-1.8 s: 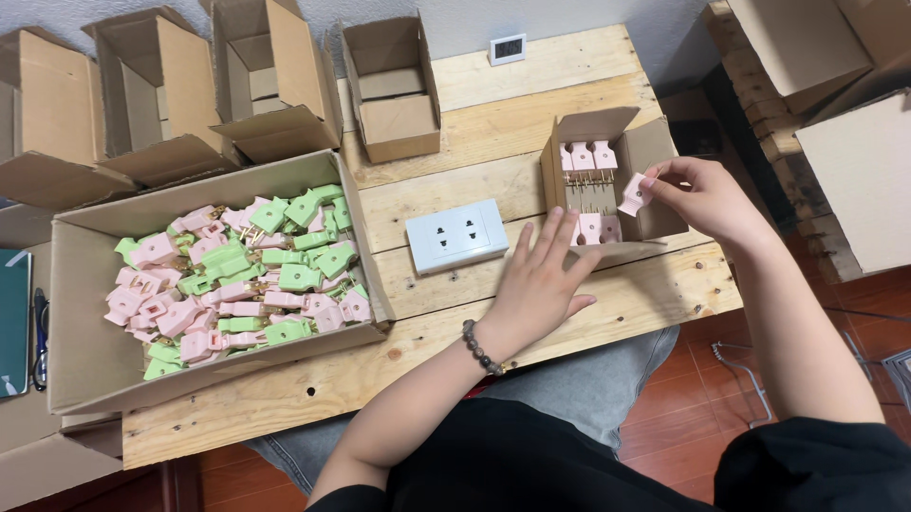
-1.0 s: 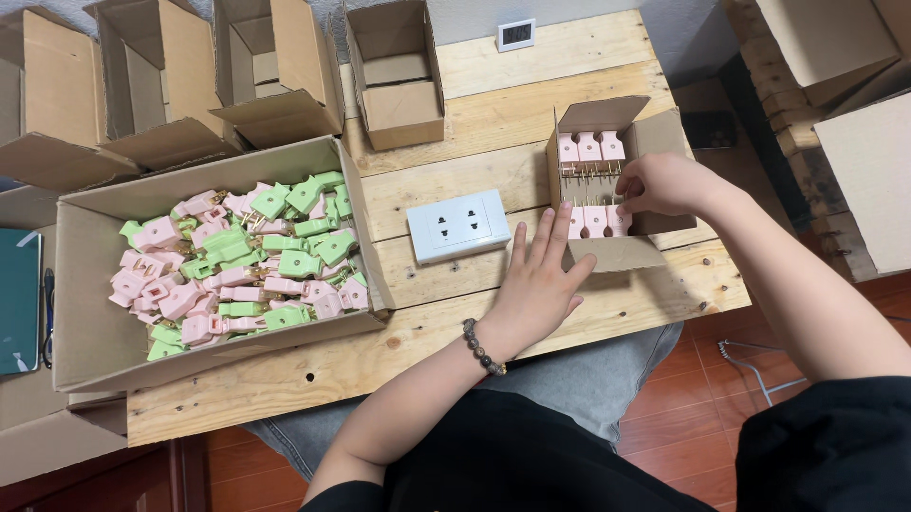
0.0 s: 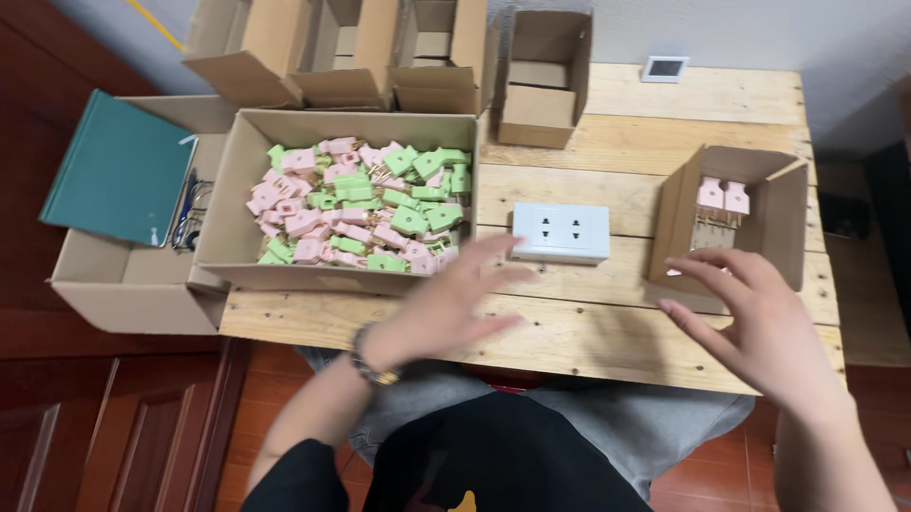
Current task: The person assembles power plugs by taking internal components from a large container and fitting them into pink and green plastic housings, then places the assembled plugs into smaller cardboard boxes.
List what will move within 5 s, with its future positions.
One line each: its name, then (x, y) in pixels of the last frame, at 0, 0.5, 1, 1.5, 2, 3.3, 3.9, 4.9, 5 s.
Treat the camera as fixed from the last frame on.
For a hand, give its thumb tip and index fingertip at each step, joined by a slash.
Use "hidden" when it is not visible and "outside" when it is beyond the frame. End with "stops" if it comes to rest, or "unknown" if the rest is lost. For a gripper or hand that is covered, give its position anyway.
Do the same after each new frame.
pink power plug: (733, 269) (742, 268) (753, 265) stops
pink power plug: hidden hidden hidden (412, 167) (617, 238) (613, 216) (599, 196) (593, 216) (584, 205)
left hand: (521, 320)/(535, 278) (298, 177)/(310, 171) (336, 159)/(343, 149) (413, 198)/(397, 150) (599, 268)/(594, 207) (595, 232)/(599, 180) (583, 195)/(601, 151) (604, 226)/(604, 179) (600, 220)/(603, 163)
right hand: (668, 309)/(674, 263) (656, 286)/(671, 236) (691, 282)/(681, 255) (727, 252)/(746, 237) (619, 261)/(641, 218) (624, 242)/(642, 207) (593, 221)/(625, 198) (599, 215)/(589, 175) (612, 211)/(614, 180)

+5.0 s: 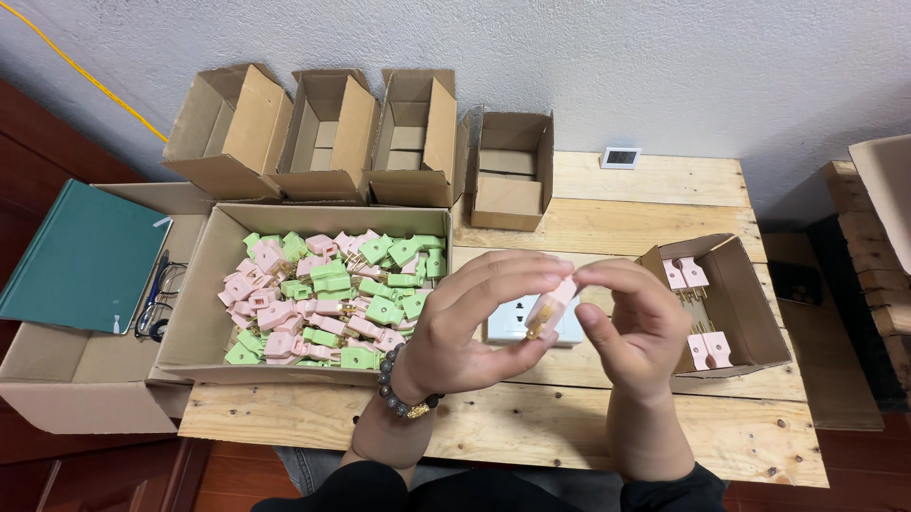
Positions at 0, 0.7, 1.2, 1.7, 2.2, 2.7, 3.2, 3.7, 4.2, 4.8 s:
pink power plug: (552, 307) (568, 303) (564, 290) (568, 300) (572, 297) (573, 300) (570, 297) (579, 300) stops
left hand: (567, 330)/(565, 282) (549, 303)/(555, 292) (538, 307)/(537, 245) (544, 309)/(546, 249) (547, 311)/(546, 253) (552, 317)/(554, 265) (547, 310)/(560, 284) (557, 323)/(558, 269) (561, 317)/(563, 276) (562, 312)/(578, 266)
right hand: (580, 307)/(580, 276) (584, 328)/(604, 293) (571, 314)/(604, 282) (577, 321)/(606, 294) (584, 318)/(612, 287) (587, 320)/(614, 291) (588, 317)/(611, 289) (596, 307)/(612, 276) (609, 308)/(608, 273) (572, 340)/(605, 298)

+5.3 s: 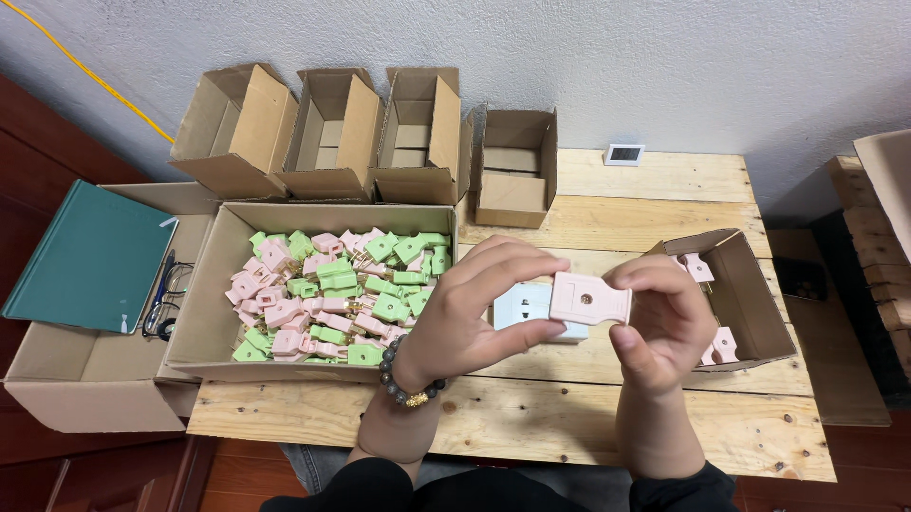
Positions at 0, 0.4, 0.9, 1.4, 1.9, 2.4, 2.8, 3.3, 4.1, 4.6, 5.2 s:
pink power plug: (589, 299) (583, 296) (583, 305) (588, 304) (580, 302) (584, 300) (565, 309) (573, 307) (573, 283) hidden hidden
white power socket: (538, 310) (538, 310) (538, 310) (538, 310) (538, 310) (538, 310) (538, 310) (538, 310) (551, 328) (550, 313) (541, 297)
left hand: (564, 326)/(567, 268) (558, 321)/(561, 269) (561, 304)/(582, 271) (559, 332)/(560, 276) (558, 302)/(571, 265) (561, 327)/(562, 270) (574, 334)/(575, 280) (561, 312)/(581, 289) (571, 314)/(576, 246) (544, 294)/(540, 285) (569, 281)/(568, 285)
right hand: (611, 333)/(625, 287) (607, 325)/(618, 282) (582, 330)/(612, 301) (607, 329)/(619, 296) (582, 337)/(616, 296) (603, 323)/(610, 279) (574, 312)/(575, 252) (566, 304)/(588, 288) (551, 317)/(577, 273) (538, 333)/(560, 270) (541, 321)/(555, 278)

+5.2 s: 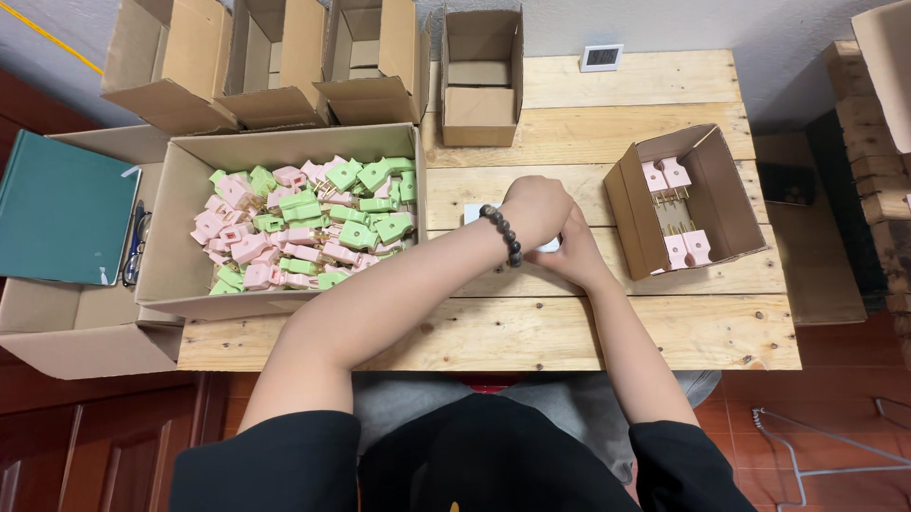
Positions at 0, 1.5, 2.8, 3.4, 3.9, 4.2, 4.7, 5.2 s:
pink power plug: hidden (507, 222) hidden hidden (524, 228) (523, 258) (628, 223) (712, 204)
small cardboard box: (683, 203) (683, 203) (683, 203) (683, 203) (683, 203) (683, 203) (683, 203) (713, 208)
left hand: (547, 215)/(546, 219) (509, 222)/(513, 223) (509, 223)/(510, 225) (494, 236)/(494, 228) (525, 248)/(527, 215) (531, 278)/(539, 237) (643, 248)/(647, 207) (702, 205)/(699, 197)
right hand: (519, 257)/(532, 213) (516, 258)/(526, 209) (515, 257)/(524, 210) (518, 258)/(523, 210) (518, 262)/(527, 214) (530, 266)/(541, 215) (704, 244)/(742, 217) (681, 257)/(759, 216)

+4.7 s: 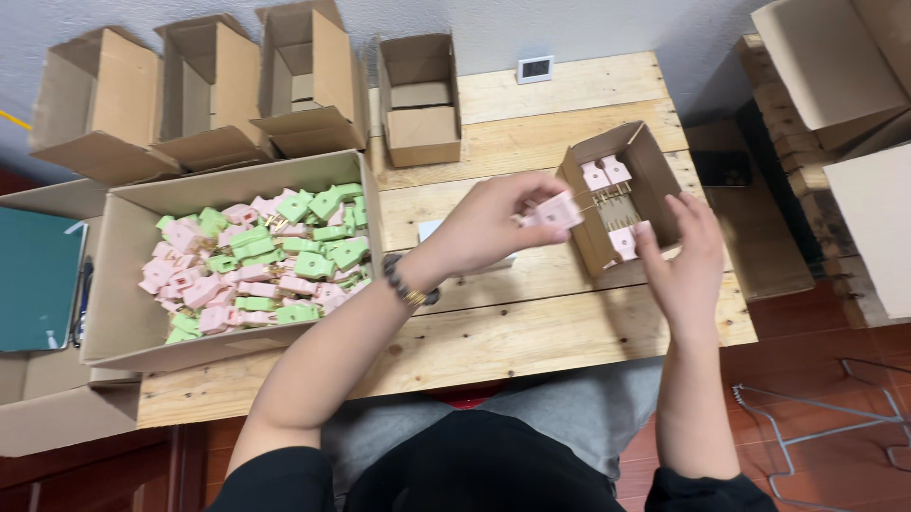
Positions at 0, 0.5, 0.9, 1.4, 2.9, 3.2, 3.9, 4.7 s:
pink power plug: (554, 215) (642, 191) hidden hidden hidden (607, 189) (552, 246) (492, 307)
left hand: (570, 236)/(570, 198) (636, 192)/(633, 185) (623, 192)/(622, 196) (616, 196)/(618, 202) (636, 181)/(630, 186) (620, 205)/(614, 205) (612, 185)/(610, 191) (603, 168)/(601, 175)
right hand: (638, 227)/(667, 198) (618, 242)/(684, 196) (617, 246)/(678, 197) (615, 248)/(673, 197) (615, 254)/(667, 202) (619, 250)/(667, 201) (620, 245)/(652, 207) (585, 261)/(682, 205)

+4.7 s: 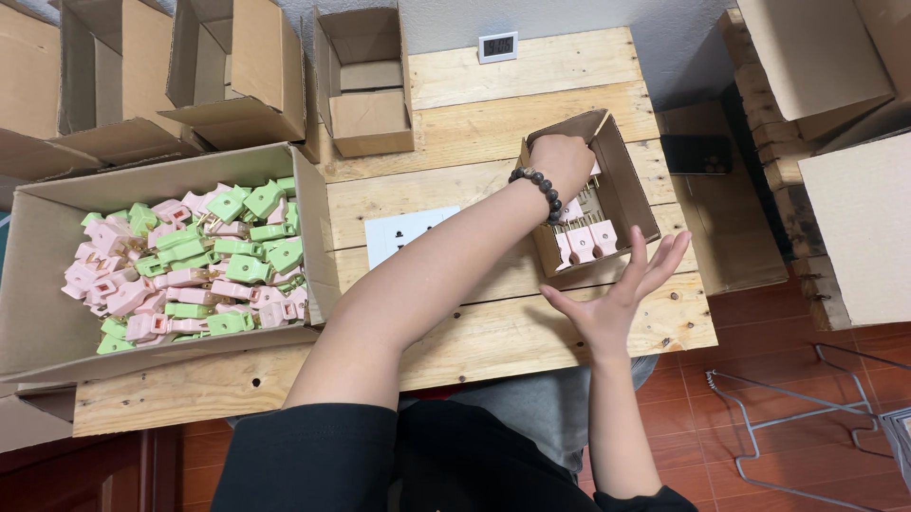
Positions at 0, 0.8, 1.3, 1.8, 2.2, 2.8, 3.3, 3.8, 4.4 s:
white power socket: (410, 235) (392, 234) (366, 205) stops
small cardboard box: (587, 196) (575, 220) (548, 278) (476, 317) (467, 320) stops
left hand: (571, 167)/(570, 174) (408, 237)/(421, 193) (409, 236)/(416, 208) (383, 348)/(373, 302) (363, 357)/(363, 319) (378, 422)/(379, 332) (406, 399)/(406, 342) (390, 345)/(377, 306) (400, 369)/(401, 325)
right hand: (535, 282)/(639, 224) (533, 303)/(659, 263) (547, 367)/(639, 278) (506, 383)/(533, 266) (533, 383)/(523, 306) (531, 366)/(479, 330) (483, 326)/(477, 283) (488, 330)/(513, 272) (481, 354)/(483, 310)

